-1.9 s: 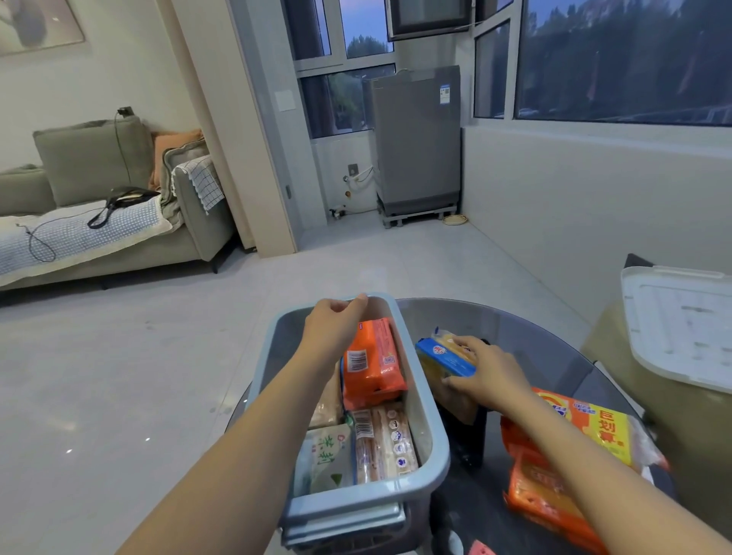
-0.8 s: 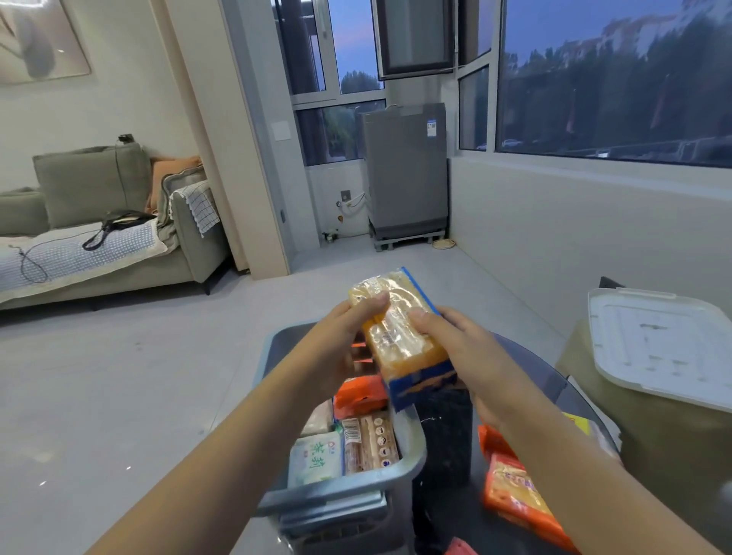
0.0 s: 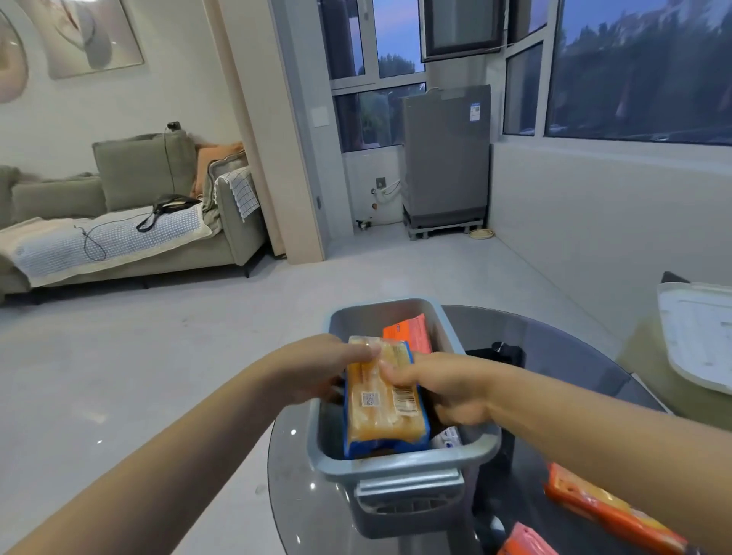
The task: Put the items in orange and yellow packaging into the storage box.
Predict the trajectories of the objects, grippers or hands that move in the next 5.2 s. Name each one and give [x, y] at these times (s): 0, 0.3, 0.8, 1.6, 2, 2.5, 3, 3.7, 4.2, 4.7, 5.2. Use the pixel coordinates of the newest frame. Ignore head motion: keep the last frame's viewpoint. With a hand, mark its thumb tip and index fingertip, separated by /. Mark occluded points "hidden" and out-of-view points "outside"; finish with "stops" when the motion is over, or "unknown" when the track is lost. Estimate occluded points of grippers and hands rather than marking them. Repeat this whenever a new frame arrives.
yellow soap pack with blue edge: [383, 397] [369, 404] [362, 416] [357, 420] [358, 419] stops
orange soap pack with barcode: [526, 542] [526, 542] [526, 542] [526, 542] [526, 542] [526, 542] [526, 542] outside [625, 543] [615, 482] [637, 480]
orange soap pack with yellow label: [612, 511] [612, 511] [612, 511] [612, 511] [612, 511] [612, 511] [612, 511] [612, 511] [612, 511] [621, 525] [618, 529]
left hand: [378, 352]/[375, 369] [376, 345]/[363, 356] [358, 381]/[352, 383] [362, 388]/[369, 384] [407, 362]/[388, 371] [412, 338]/[399, 325] [524, 397]/[537, 383] outside/[522, 529] [604, 503]/[582, 483] [590, 452]/[546, 435] [614, 446]/[585, 430]
right hand: [375, 371]/[365, 377] [366, 383]/[359, 391] [351, 398]/[351, 418] [379, 370]/[387, 381] [406, 374]/[395, 347] [431, 356]/[419, 338] [544, 429]/[524, 417] outside [646, 524]/[647, 516] [633, 470]/[641, 458] [664, 497]/[629, 491]

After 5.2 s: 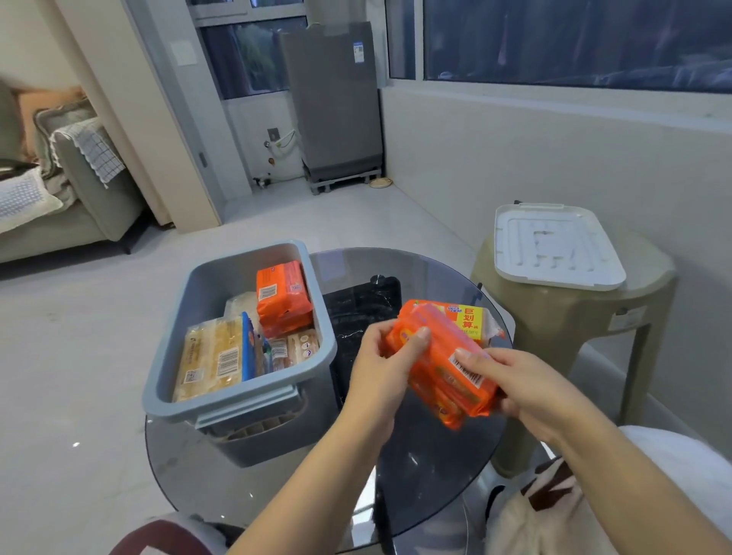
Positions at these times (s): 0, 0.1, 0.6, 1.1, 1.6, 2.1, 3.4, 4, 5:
orange soap pack with barcode: [450, 355] [447, 340] [308, 257] [231, 282] [232, 302] [221, 305] hidden hidden hidden
orange soap pack with yellow label: [432, 392] [421, 375] [253, 284] [166, 306] [172, 312] [187, 295] [223, 294] stops
left hand: [428, 332]/[414, 326] [429, 315]/[408, 296] [240, 241]/[245, 247] [136, 270]/[138, 275] [141, 279]/[153, 285] [151, 260]/[161, 260] [221, 281]/[219, 258] [419, 298]/[420, 283] [422, 309]/[415, 298]
right hand: [455, 359]/[448, 365] [452, 343]/[440, 349] [304, 243]/[310, 264] [233, 272]/[233, 270] [225, 308]/[251, 298] [167, 263]/[181, 271] [280, 270]/[273, 264] [434, 315]/[431, 296] [438, 320]/[444, 301]

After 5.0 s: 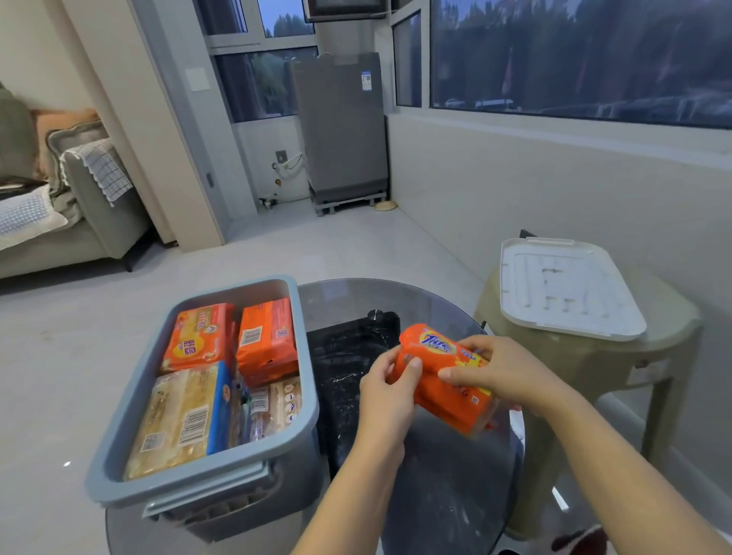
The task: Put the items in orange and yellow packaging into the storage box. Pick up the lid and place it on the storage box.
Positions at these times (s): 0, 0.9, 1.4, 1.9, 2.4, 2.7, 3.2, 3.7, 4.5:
orange and yellow Tide soap pack: [448, 377] [271, 342] [260, 378] [265, 392] [271, 388] stops
white box lid: [567, 287] [567, 287] [567, 287] [567, 287] [567, 287] [567, 287] [555, 288] [544, 290] [359, 219]
left hand: [419, 359]/[412, 345] [243, 307]/[257, 304] [250, 338]/[244, 376] [259, 387]/[242, 364] [272, 330]/[270, 320] [398, 312]/[395, 297] [505, 309]/[500, 308] [514, 299]/[503, 304] [281, 189]/[274, 177]
right hand: [437, 374]/[444, 349] [251, 300]/[286, 320] [256, 346]/[281, 364] [265, 380]/[274, 342] [306, 341]/[300, 325] [422, 312]/[412, 301] [558, 312]/[566, 306] [554, 314]/[553, 324] [413, 222]/[404, 215]

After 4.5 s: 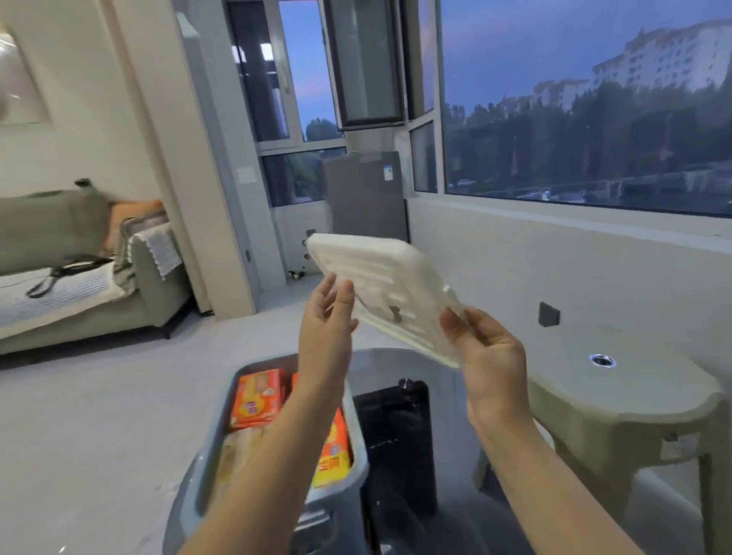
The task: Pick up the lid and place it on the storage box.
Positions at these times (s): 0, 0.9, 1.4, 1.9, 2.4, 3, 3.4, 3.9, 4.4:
white box lid: [389, 295] [315, 389] [308, 380] [291, 370] [301, 394] [327, 387] [328, 389] [326, 391] [329, 359]
blue plastic storage box: [286, 463] [286, 463] [319, 477] [319, 454] [315, 463] [345, 455] [345, 460] [344, 465] [346, 426]
left hand: [342, 281]/[332, 270] [251, 346]/[250, 342] [229, 357]/[227, 361] [204, 378]/[198, 378] [210, 395]/[210, 398] [230, 404]/[213, 431] [236, 396]/[237, 418] [225, 403]/[226, 412] [240, 374]/[242, 386]
right hand: [443, 308]/[436, 303] [341, 422]/[382, 395] [360, 383]/[378, 366] [362, 350]/[365, 358] [377, 385]/[381, 372] [393, 352]/[391, 342] [394, 359]/[397, 369] [404, 362]/[400, 357] [399, 339]/[397, 339]

